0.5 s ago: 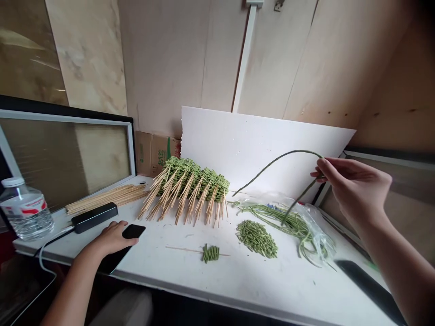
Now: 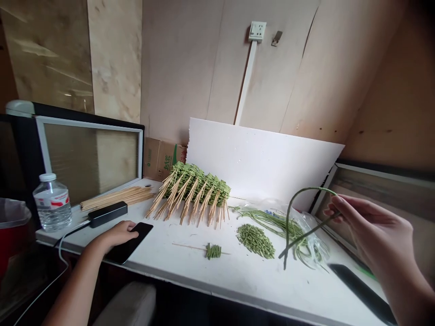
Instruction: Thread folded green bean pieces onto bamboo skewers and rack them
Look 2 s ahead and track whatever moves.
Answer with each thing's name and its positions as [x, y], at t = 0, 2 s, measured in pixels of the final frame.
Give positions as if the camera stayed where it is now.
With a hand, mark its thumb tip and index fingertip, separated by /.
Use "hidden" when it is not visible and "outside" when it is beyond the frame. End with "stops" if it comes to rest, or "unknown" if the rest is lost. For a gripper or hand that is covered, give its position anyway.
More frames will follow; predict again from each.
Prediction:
long green bean: [309, 188] [258, 240]
left hand: [139, 234]/[138, 229] [133, 240]/[127, 236]
right hand: [330, 200]/[334, 197] [275, 251]/[274, 248]

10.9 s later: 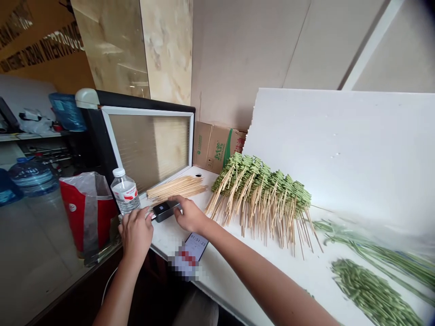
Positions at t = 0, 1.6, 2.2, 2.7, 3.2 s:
long green bean: hidden hidden [336, 324] [315, 286] [306, 287]
white charging cable: [111, 276] [139, 254] stops
left hand: [150, 214]/[150, 210] [314, 300]/[304, 279] outside [301, 282]/[315, 283] [284, 286]/[290, 273]

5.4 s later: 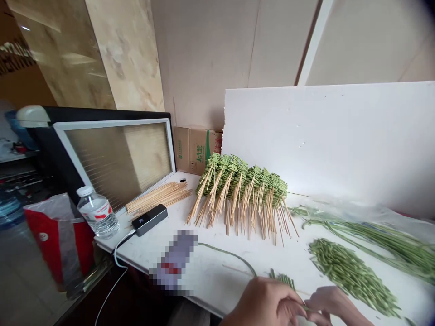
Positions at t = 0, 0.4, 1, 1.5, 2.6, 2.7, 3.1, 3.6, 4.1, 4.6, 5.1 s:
long green bean: [251, 269] [257, 271] [261, 280] [256, 282] [236, 275] [241, 278] [252, 284] [249, 283] [251, 277] [250, 265] [255, 271]
left hand: [304, 307]/[309, 311] [306, 312]/[304, 311] outside outside [296, 308]/[287, 288] [309, 325]/[295, 298] outside outside outside [321, 307]/[323, 304] [326, 316]/outside

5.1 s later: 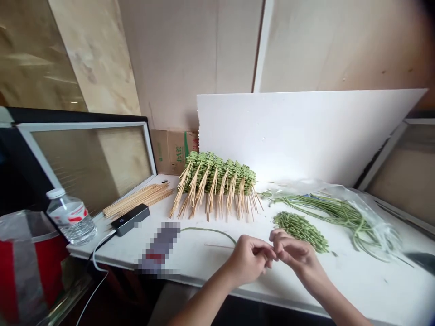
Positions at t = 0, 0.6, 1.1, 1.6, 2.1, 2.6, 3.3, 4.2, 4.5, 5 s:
long green bean: [228, 235] [233, 239] [228, 232] [227, 235] [247, 259] [238, 253] [238, 251] [225, 249] [232, 249] [228, 242]
left hand: [275, 251]/[279, 262] [278, 253]/[280, 270] [263, 231]/[267, 231] [274, 247]/[268, 236] [242, 237]/[239, 232] [171, 239]/[156, 231] [171, 227]/[159, 219] [267, 259]/[275, 275] [274, 263]/[280, 278] [264, 244]/[270, 243]
right hand: [278, 251]/[279, 257] [295, 247]/[287, 259] [293, 243]/[291, 245] [293, 238]/[289, 244] [278, 251]/[277, 256] [277, 246]/[278, 253] [280, 250]/[277, 254] [278, 259]/[276, 264] [285, 259]/[280, 266] [297, 250]/[296, 252]

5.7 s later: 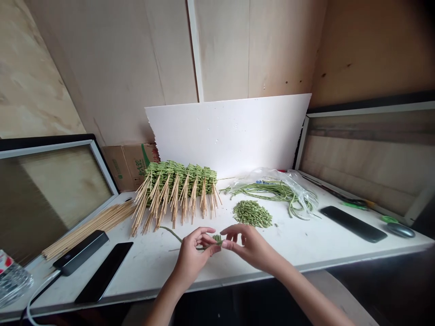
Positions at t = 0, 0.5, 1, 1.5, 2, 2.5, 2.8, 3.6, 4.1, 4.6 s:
left hand: [222, 245]/[215, 232] [219, 244]/[221, 245] [216, 253]/[221, 260] [213, 236]/[219, 236] [218, 241]/[220, 239] [220, 245]/[218, 235] [216, 241]/[219, 242] [220, 248]/[224, 257] [215, 239]/[219, 241] [216, 244]/[220, 236]
right hand: [225, 240]/[222, 237] [220, 244]/[220, 244] [219, 250]/[220, 252] [244, 223]/[242, 225] [246, 241]/[251, 242] [225, 243]/[223, 243] [227, 243]/[224, 238] [221, 248]/[222, 253] [240, 242]/[241, 242] [232, 235]/[232, 238]

